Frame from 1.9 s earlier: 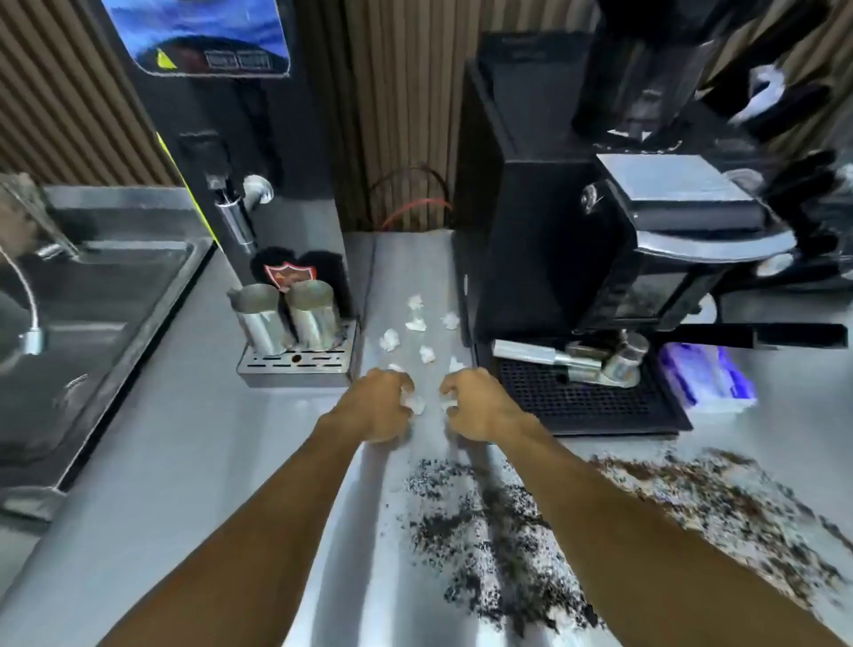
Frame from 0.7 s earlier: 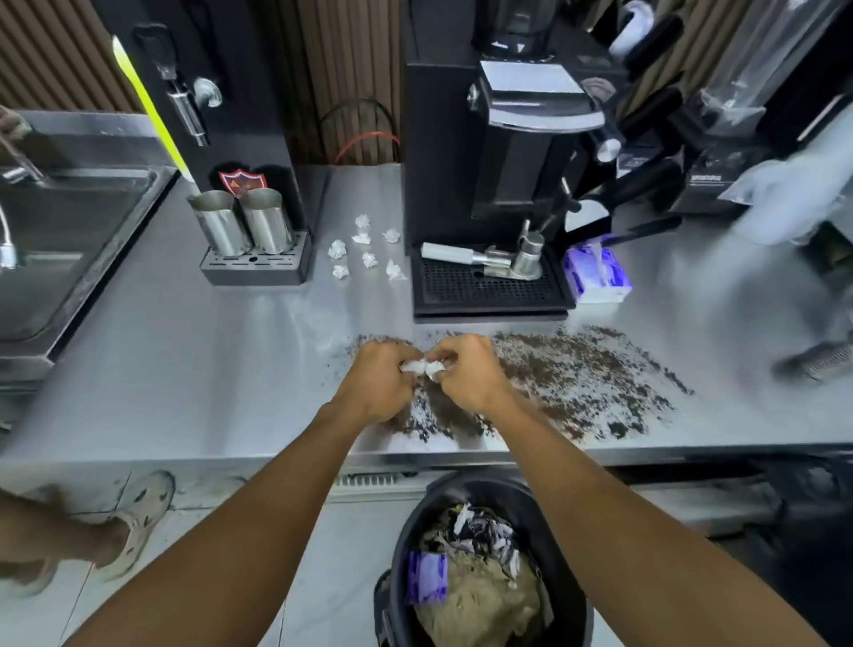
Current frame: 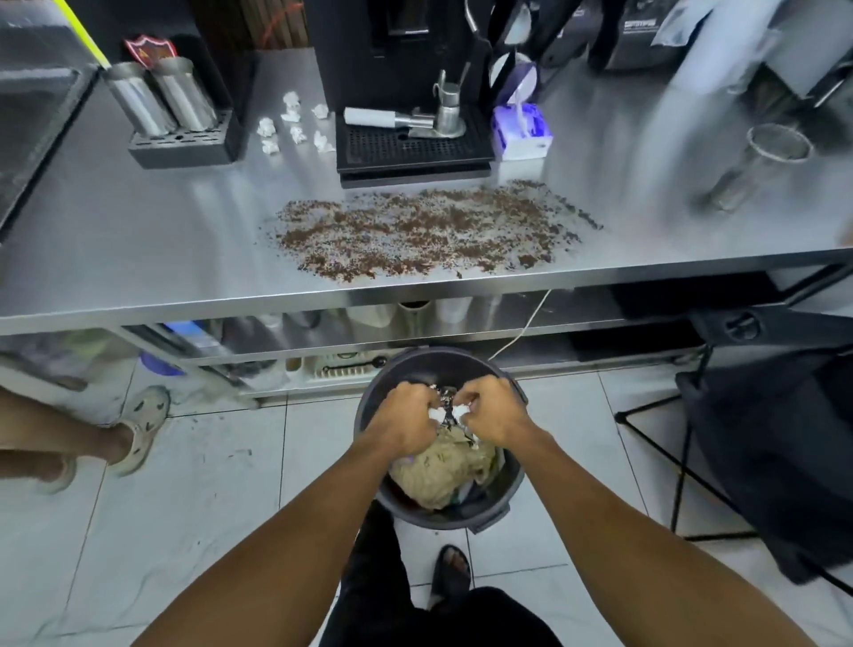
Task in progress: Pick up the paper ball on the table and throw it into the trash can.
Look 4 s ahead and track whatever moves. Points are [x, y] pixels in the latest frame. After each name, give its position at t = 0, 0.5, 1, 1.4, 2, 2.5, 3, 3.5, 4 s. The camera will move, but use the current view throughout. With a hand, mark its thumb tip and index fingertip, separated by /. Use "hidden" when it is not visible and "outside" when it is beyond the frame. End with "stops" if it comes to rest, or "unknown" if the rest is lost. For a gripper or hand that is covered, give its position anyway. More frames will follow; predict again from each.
crumpled white paper ball: [269, 145] [269, 145] [269, 145] [269, 145] [281, 152] [302, 185] [380, 309] [428, 433] hidden
crumpled white paper ball: [320, 140] [320, 140] [320, 140] [320, 140] [313, 157] [324, 182] [404, 308] [448, 431] hidden
left hand: [428, 427]/[440, 414] [415, 430]/[421, 415] [333, 258]/[347, 250] [275, 174]/[282, 159] [265, 152]/[274, 157] [291, 186]/[300, 171] [378, 311]/[386, 299] [422, 420]/[434, 404] [311, 230]/[317, 230]
right hand: [471, 419]/[454, 410] [463, 417]/[454, 399] [371, 256]/[354, 242] [301, 160]/[295, 150] [323, 154]/[312, 157] [326, 184]/[315, 170] [413, 316]/[393, 307] [447, 414]/[440, 400] [352, 240]/[337, 235]

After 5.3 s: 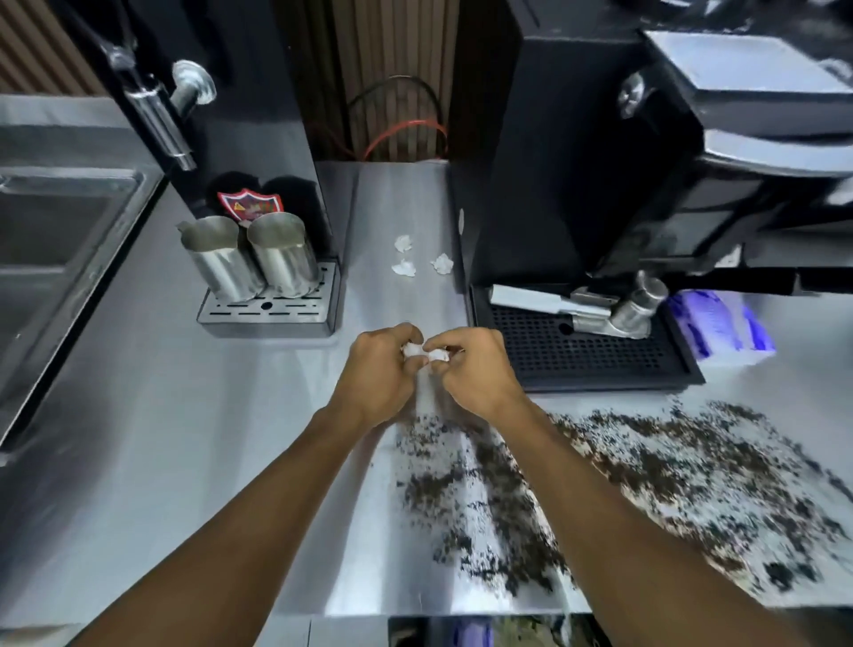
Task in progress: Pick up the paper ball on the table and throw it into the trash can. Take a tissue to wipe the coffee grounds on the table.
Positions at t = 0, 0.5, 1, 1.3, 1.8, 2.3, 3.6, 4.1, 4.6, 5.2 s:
crumpled white paper ball: [413, 351] [566, 644] outside hidden hidden hidden hidden hidden hidden hidden
crumpled white paper ball: [437, 355] outside outside hidden hidden hidden hidden hidden hidden hidden
crumpled white paper ball: [404, 268] [404, 268] [404, 268] [404, 268] [404, 268] [408, 268] outside outside hidden hidden
crumpled white paper ball: [403, 243] [403, 243] [403, 243] [403, 243] [403, 243] hidden outside outside hidden hidden
crumpled white paper ball: [443, 264] [443, 264] [443, 264] [443, 264] [443, 264] hidden outside outside hidden hidden
left hand: [422, 356]/[423, 344] outside/[581, 644] outside outside [420, 390]/[428, 391] [403, 285]/[409, 229] outside outside outside [786, 352]/[766, 334]
right hand: [438, 364]/[423, 351] outside outside outside [464, 389]/[446, 366] [421, 288]/[426, 251] outside outside outside [787, 368]/[788, 340]

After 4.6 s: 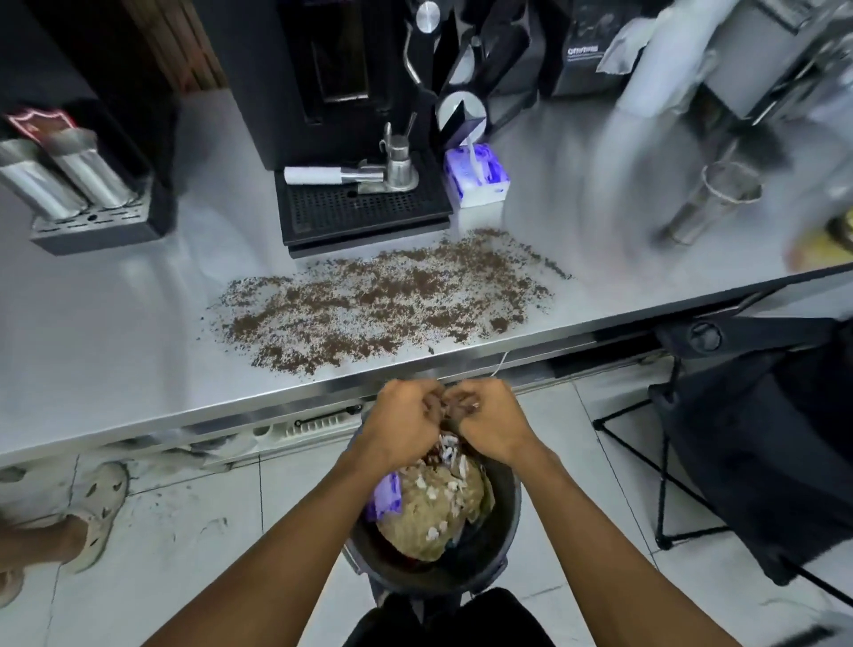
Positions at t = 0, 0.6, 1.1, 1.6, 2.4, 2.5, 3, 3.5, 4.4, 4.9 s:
white tissue: [476, 163] [476, 163] [481, 143] [486, 161] [485, 227] [487, 219] [502, 203] [493, 235] [483, 267] [574, 256]
left hand: [425, 408]/[447, 404] [480, 165]/[472, 157] [482, 147]/[488, 154] [484, 146]/[484, 151] [476, 239]/[510, 229] [488, 220]/[502, 226] [481, 202]/[489, 200] [477, 237]/[485, 233] [457, 254]/[472, 258] [553, 236]/[567, 237]
right hand: [460, 413]/[439, 406] [492, 180]/[492, 160] [477, 183]/[473, 168] [470, 161]/[496, 114] [478, 234]/[485, 245] [493, 215]/[493, 225] [526, 196]/[513, 194] [521, 232]/[503, 227] [514, 279]/[494, 264] [600, 264]/[590, 255]

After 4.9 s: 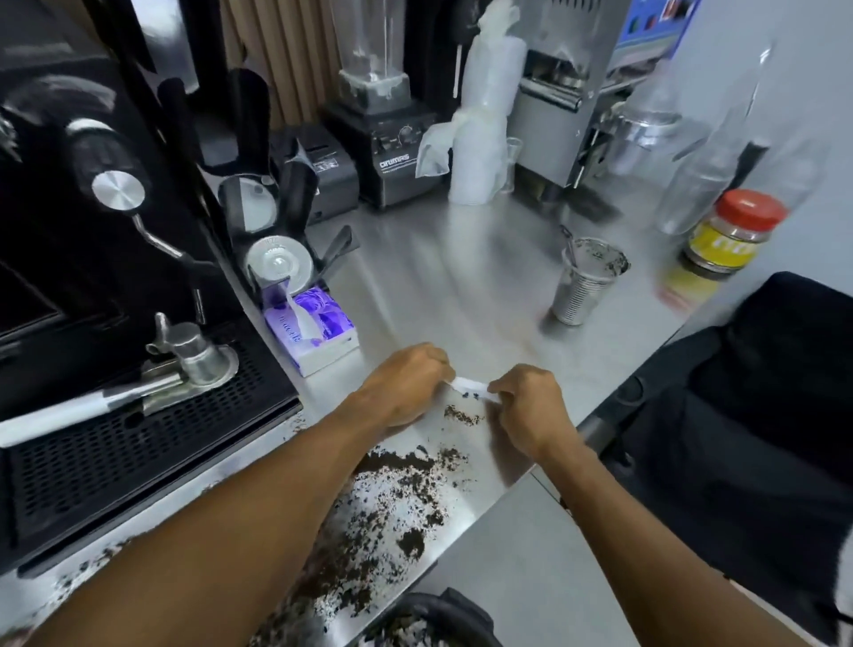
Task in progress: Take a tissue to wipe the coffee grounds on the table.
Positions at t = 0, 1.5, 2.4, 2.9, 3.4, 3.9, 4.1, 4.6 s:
white tissue: [472, 388] [373, 453] [300, 449] [251, 474] [181, 519] [89, 591] [70, 612] [48, 628]
left hand: [438, 377]/[455, 371] [329, 424]/[341, 430] [222, 478]/[228, 482] [189, 504]/[180, 520] [122, 549]/[110, 563] [10, 631]/[10, 646] outside/[7, 632] outside
right hand: [505, 394]/[490, 386] [418, 465]/[398, 452] [350, 444]/[332, 447] [307, 459]/[288, 464] [243, 500]/[224, 504] [166, 555]/[144, 563] [143, 582]/[125, 587] [112, 607]/[96, 600]

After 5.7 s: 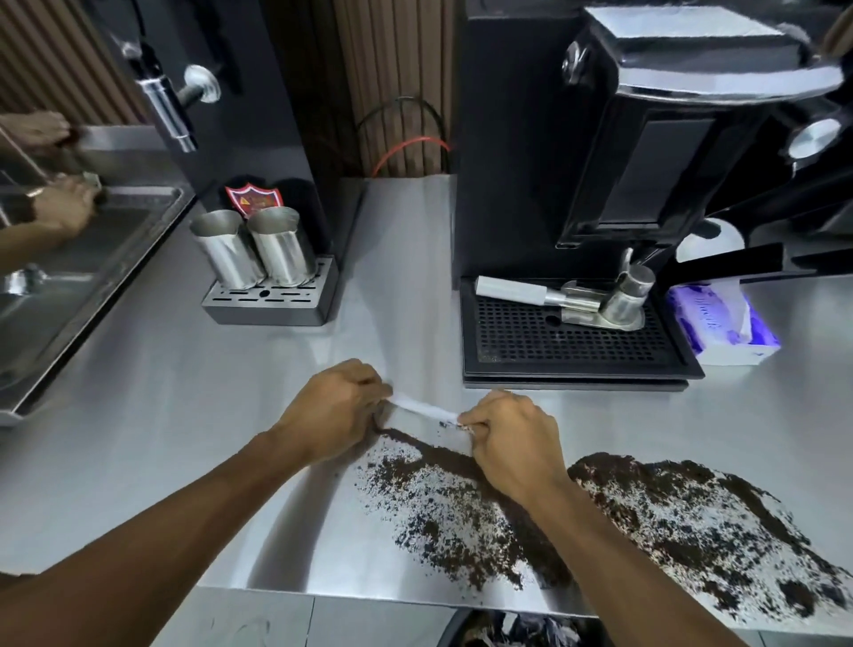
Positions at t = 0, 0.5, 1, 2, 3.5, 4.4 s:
white tissue: [425, 410] [393, 458] [355, 449] [424, 509] [494, 479] [575, 464]
left hand: [374, 401]/[388, 401] [347, 454]/[352, 461] [302, 465]/[307, 469] [409, 575]/[404, 577] [471, 533]/[472, 519] [537, 476]/[542, 483]
right hand: [476, 420]/[457, 409] [447, 461]/[429, 458] [411, 433]/[391, 439] [450, 464]/[441, 473] [524, 439]/[508, 444] [627, 454]/[604, 454]

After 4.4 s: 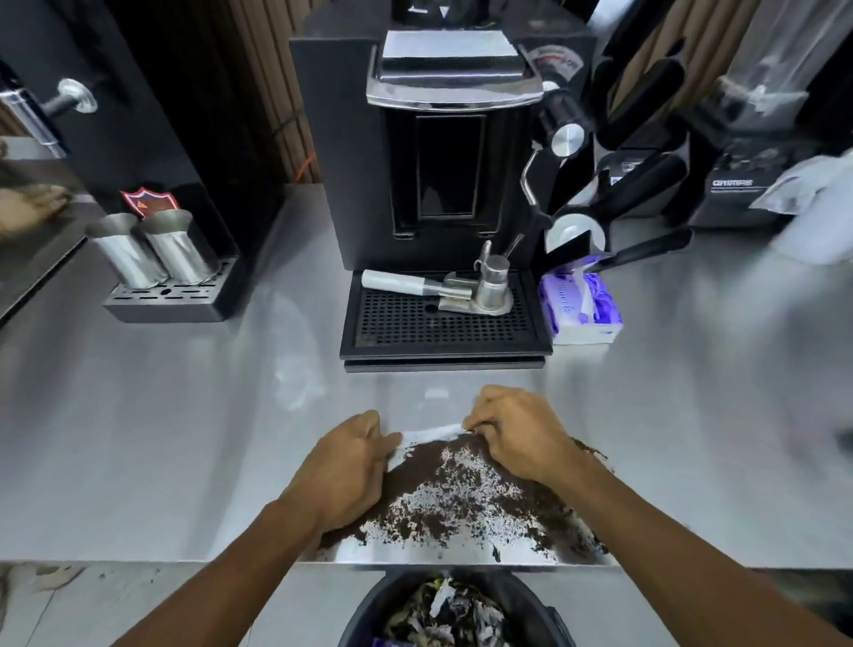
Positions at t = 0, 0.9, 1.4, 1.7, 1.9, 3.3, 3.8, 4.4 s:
white tissue: [432, 434] [499, 397] [550, 407] [550, 405] [530, 403] [360, 396] [361, 393] [379, 400]
left hand: [389, 444]/[401, 451] [453, 396]/[459, 393] [501, 389]/[506, 395] [497, 390]/[503, 390] [479, 388]/[484, 387] [312, 375]/[326, 379] [312, 380]/[318, 392] [333, 412]/[342, 414]
right hand: [480, 423]/[462, 425] [555, 407]/[537, 402] [595, 442]/[579, 434] [586, 443]/[571, 433] [569, 440]/[554, 431] [398, 425]/[386, 417] [405, 414]/[392, 408] [429, 398]/[409, 396]

